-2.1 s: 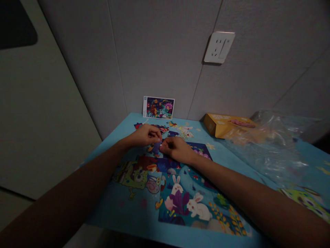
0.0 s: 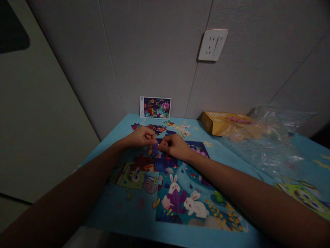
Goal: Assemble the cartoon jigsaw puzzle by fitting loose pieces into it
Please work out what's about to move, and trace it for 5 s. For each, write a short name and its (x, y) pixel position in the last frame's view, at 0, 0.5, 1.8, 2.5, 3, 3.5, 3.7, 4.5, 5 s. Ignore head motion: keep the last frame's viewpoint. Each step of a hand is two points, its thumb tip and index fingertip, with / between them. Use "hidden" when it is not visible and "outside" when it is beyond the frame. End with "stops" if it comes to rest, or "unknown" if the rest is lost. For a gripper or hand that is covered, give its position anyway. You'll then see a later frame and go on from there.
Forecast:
dark blue-purple puzzle piece: (155, 147) (155, 146) (143, 149) (142, 151) (144, 150) stops
left hand: (158, 145)/(151, 144) (158, 142)/(153, 143) (145, 146)/(142, 145) (145, 151)/(140, 145) (144, 154)/(141, 145) (143, 155)/(138, 148) (144, 155)/(139, 148) (140, 154)/(140, 147) (140, 152)/(139, 146)
right hand: (157, 148)/(162, 150) (157, 144)/(161, 150) (153, 161)/(145, 155) (153, 159)/(145, 155) stops

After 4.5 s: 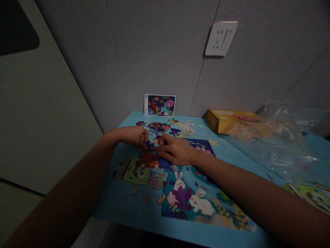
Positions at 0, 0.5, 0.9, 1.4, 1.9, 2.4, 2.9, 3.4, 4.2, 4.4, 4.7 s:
dark blue-purple puzzle piece: (149, 146) (149, 146) (149, 146) (149, 147) (149, 147) (155, 137) (185, 125) hidden hidden hidden hidden
red-brown puzzle piece: hidden hidden hidden hidden hidden hidden (156, 124) (155, 125) (173, 126) (171, 131) (169, 131)
left hand: (145, 151)/(144, 144) (144, 149)/(144, 143) (144, 149)/(144, 144) (143, 149)/(143, 145) (144, 149)/(143, 144) (156, 140)/(153, 138) (153, 126)/(152, 123) (156, 129)/(155, 126) (166, 130)/(170, 117) (167, 133)/(171, 124) (169, 135)/(165, 130)
right hand: (159, 154)/(152, 151) (159, 155)/(151, 151) (159, 155)/(151, 151) (159, 155)/(151, 152) (159, 155)/(151, 152) (160, 149)/(152, 144) (188, 126)/(188, 120) (186, 126)/(186, 121) (177, 125)/(173, 125) (175, 128)/(170, 124) (172, 129)/(171, 128)

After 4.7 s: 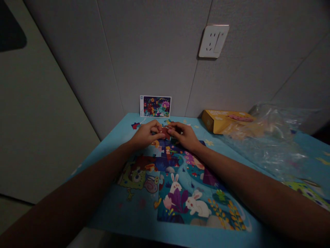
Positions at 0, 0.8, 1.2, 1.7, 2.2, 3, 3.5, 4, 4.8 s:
red-brown puzzle piece: (165, 132) hidden hidden hidden hidden hidden hidden (183, 129) (183, 129)
dark teal and maroon puzzle piece: hidden hidden hidden hidden hidden (149, 127) (151, 124) (152, 144) (156, 148)
left hand: (165, 136)/(161, 132) (158, 135)/(157, 129) (150, 122)/(148, 123) (154, 130)/(157, 120) (152, 124)/(155, 121) (149, 128)/(146, 126) (150, 123)/(145, 121) (153, 145)/(148, 141) (156, 150)/(151, 144)
right hand: (168, 131)/(167, 129) (179, 127)/(180, 124) (173, 133)/(172, 129) (172, 126)/(172, 127) (170, 134)/(166, 119) (177, 136)/(172, 129) (175, 133)/(167, 125) (155, 147)/(154, 145) (160, 148)/(158, 148)

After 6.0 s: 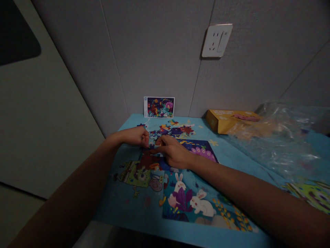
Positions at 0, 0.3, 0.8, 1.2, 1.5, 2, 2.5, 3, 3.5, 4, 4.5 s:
red-brown puzzle piece: (187, 130) (187, 130) (187, 130) (187, 130) (187, 130) (187, 130) (188, 130) (188, 130) (187, 122) (166, 130) (152, 124)
left hand: (147, 148)/(145, 145) (147, 150)/(143, 145) (144, 154)/(146, 146) (144, 154)/(145, 146) (145, 152)/(144, 146) (153, 131)/(150, 128) (155, 131)/(152, 130) (156, 134)/(154, 130) (156, 133)/(155, 127) (162, 128)/(162, 126) (149, 124)/(148, 123)
right hand: (164, 153)/(151, 154) (163, 154)/(151, 155) (164, 154)/(154, 152) (164, 153)/(153, 149) (165, 152)/(154, 150) (180, 132)/(178, 129) (175, 123)/(180, 122) (192, 121)/(191, 119) (185, 124)/(186, 122) (183, 119)/(180, 129) (178, 130)/(178, 123)

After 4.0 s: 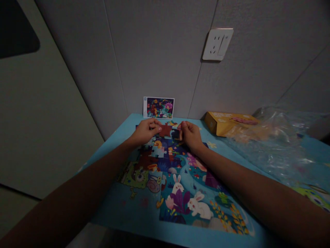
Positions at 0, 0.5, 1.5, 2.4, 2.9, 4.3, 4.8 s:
red-brown puzzle piece: (165, 130) (151, 124) hidden hidden hidden hidden hidden
dark purple puzzle piece: hidden (176, 132) (172, 125) (184, 129) (184, 125) hidden hidden
purple patterned puzzle piece: hidden hidden hidden hidden hidden (149, 125) (157, 144)
left hand: (161, 129)/(161, 127) (148, 124)/(147, 123) (165, 141)/(173, 128) (157, 131)/(153, 127) (168, 145)/(166, 139) (153, 129)/(146, 122) (159, 136)/(154, 139)
right hand: (182, 120)/(179, 130) (177, 131)/(177, 124) (174, 129)/(174, 127) (185, 132)/(185, 126) (182, 128)/(182, 123) (174, 129)/(175, 135) (160, 145)/(162, 151)

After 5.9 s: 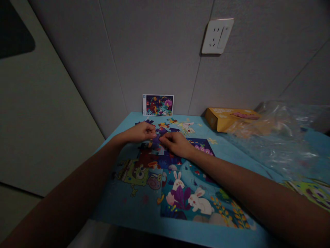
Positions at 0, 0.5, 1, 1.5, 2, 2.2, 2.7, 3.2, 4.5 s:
purple patterned puzzle piece: (156, 141) (154, 141) (156, 143) (157, 146) (158, 148) (158, 145) (162, 131) (164, 134) (162, 133)
left hand: (156, 138)/(150, 140) (153, 137)/(147, 139) (155, 140)/(146, 141) (158, 144)/(150, 144) (158, 147)/(152, 144) (159, 140)/(153, 141) (159, 128)/(156, 132) (162, 135)/(164, 127) (159, 135)/(164, 128)
right hand: (159, 140)/(164, 148) (159, 143)/(160, 147) (161, 143)/(164, 147) (160, 143)/(166, 148) (161, 144)/(166, 148) (162, 141)/(166, 145) (165, 133)/(169, 139) (167, 128)/(169, 137) (164, 131)/(166, 132)

